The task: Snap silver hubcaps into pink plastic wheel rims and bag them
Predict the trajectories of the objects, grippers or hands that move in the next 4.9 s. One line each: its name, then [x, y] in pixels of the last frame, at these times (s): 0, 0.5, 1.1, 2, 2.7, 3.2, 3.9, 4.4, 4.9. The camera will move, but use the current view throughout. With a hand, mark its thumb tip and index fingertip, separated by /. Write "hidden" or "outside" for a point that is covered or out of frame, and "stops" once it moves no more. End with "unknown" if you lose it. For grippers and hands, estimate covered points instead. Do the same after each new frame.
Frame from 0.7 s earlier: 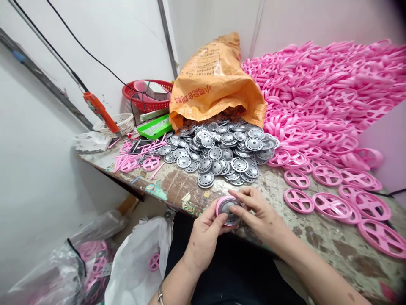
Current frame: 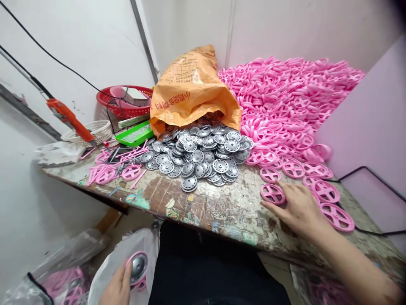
pink wheel rim: [272, 194] [210, 216] [197, 201] [152, 246] [202, 220] [203, 229] [152, 257] hidden hidden
silver hubcap: hidden hidden [210, 183] [153, 248] [207, 221] [209, 229] [154, 255] hidden hidden
pink wheel rim: [270, 175] [270, 175] [270, 175] [270, 175] [270, 175] [270, 175] [270, 175] [267, 173] [198, 207]
left hand: [134, 261]/[135, 258] [202, 214]/[202, 199] [197, 201]/[200, 193] [153, 237]/[156, 231] [199, 218]/[201, 205] [201, 218]/[208, 206] [149, 257]/[154, 248] unknown
right hand: [262, 200]/[268, 184] [220, 195]/[216, 209] [214, 177]/[208, 177] [232, 204]/[226, 200] [212, 211]/[207, 216] [206, 222]/[199, 222] [229, 196]/[222, 202] [265, 174]/[268, 178] [220, 193]/[213, 192]

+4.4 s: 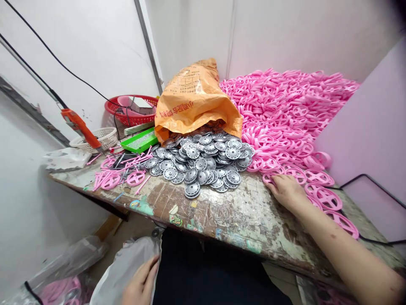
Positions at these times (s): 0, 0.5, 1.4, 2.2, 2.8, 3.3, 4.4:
pink wheel rim: [271, 180] [204, 212] [210, 221] [143, 288] hidden hidden hidden
silver hubcap: hidden [234, 178] [213, 222] [143, 287] hidden hidden hidden
pink wheel rim: [302, 205] [302, 205] [302, 205] [294, 197] [205, 221] [211, 217] [213, 233]
silver hubcap: hidden hidden [231, 183] [231, 183] [231, 181] [213, 217] [213, 236]
right hand: [269, 181]/[272, 185] [225, 198]/[217, 198] [214, 218]/[207, 206] [283, 195]/[296, 183] [226, 191]/[229, 176] [220, 205]/[212, 198] [213, 231]/[212, 241]

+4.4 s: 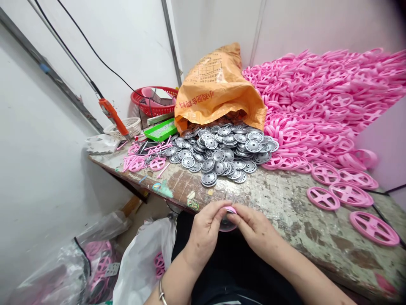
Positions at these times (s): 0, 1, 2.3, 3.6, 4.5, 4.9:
pink wheel rim: [227, 218] [162, 264] hidden hidden hidden hidden
silver hubcap: [226, 220] [162, 264] hidden hidden hidden hidden
pink wheel rim: [324, 198] [318, 193] [225, 197] hidden hidden hidden
pink wheel rim: hidden hidden hidden [276, 160] [217, 201] [223, 200]
silver hubcap: hidden hidden hidden hidden [252, 151] [224, 202]
right hand: [228, 215]/[227, 224] [311, 199]/[313, 203] [233, 199]/[227, 186] [279, 161]/[276, 159] [248, 151]/[254, 152] [228, 200]/[221, 188]

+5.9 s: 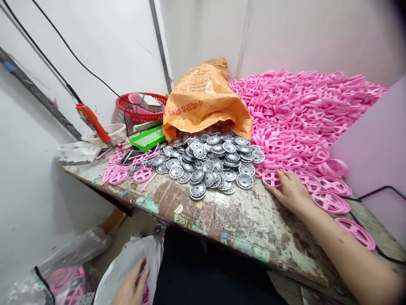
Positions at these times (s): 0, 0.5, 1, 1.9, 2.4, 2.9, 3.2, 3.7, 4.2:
pink wheel rim: [272, 178] [214, 231] [206, 214] [220, 230] [214, 238] hidden hidden hidden hidden
silver hubcap: hidden hidden hidden [222, 230] [212, 240] hidden hidden hidden hidden
pink wheel rim: hidden [274, 180] [274, 180] [274, 180] [274, 180] [272, 179] [222, 223] [213, 218] [218, 220]
silver hubcap: hidden hidden hidden [246, 171] [246, 171] [246, 171] [246, 171] [246, 172] [220, 222]
left hand: [150, 265]/[151, 256] [212, 217]/[214, 214] [205, 208]/[208, 209] [217, 228]/[221, 214] [203, 235]/[208, 226] [142, 270]/[141, 263] [217, 223]/[218, 208] [213, 217]/[213, 210] [216, 223]/[217, 208]
right hand: [267, 183]/[277, 170] [232, 196]/[227, 210] [237, 188]/[227, 180] [223, 226]/[217, 220] [235, 213]/[224, 216] [265, 181]/[273, 169] [221, 230]/[219, 203] [247, 181]/[245, 177] [223, 218]/[217, 201]

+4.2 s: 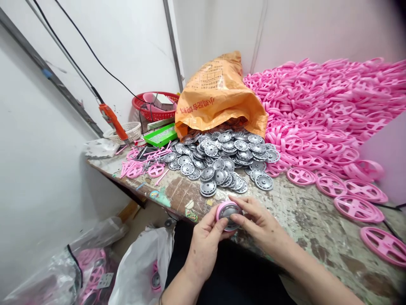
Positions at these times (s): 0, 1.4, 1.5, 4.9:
pink wheel rim: [301, 176] [274, 182] [244, 213] hidden
pink wheel rim: [384, 246] [384, 246] [384, 246] [289, 212]
left hand: [226, 218]/[228, 204] [182, 234]/[180, 218] [213, 226]/[206, 202] [147, 261]/[148, 256]
right hand: [233, 214]/[227, 197] [276, 181]/[267, 187] [247, 205]/[241, 214] [285, 213]/[288, 198]

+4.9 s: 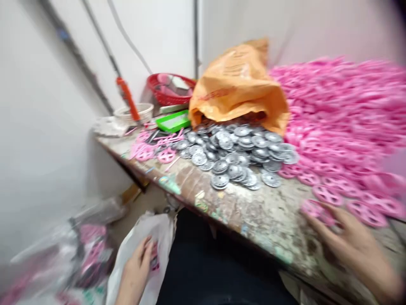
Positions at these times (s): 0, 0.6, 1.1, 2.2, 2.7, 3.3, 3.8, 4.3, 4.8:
pink wheel rim: [319, 213] [261, 207] [264, 206] [276, 219] [254, 227] hidden hidden hidden hidden
silver hubcap: [271, 179] [271, 179] [277, 188] [254, 217] [235, 225] hidden hidden hidden hidden
pink wheel rim: hidden [337, 192] [337, 192] [337, 192] [337, 192] [288, 188] [216, 209] [220, 207] [217, 211]
left hand: [156, 241]/[155, 236] [244, 207]/[242, 200] [250, 205]/[245, 199] [251, 216]/[252, 204] [231, 220]/[231, 211] [189, 224]/[188, 218] [210, 206]/[212, 200] [218, 204]/[220, 198] [215, 206]/[215, 198]
right hand: [306, 214]/[308, 200] [280, 182]/[278, 177] [284, 184]/[278, 179] [260, 218]/[255, 216] [290, 202]/[274, 209] [289, 195]/[291, 203] [223, 179]/[225, 176] [221, 173]/[226, 168] [224, 167]/[225, 165]

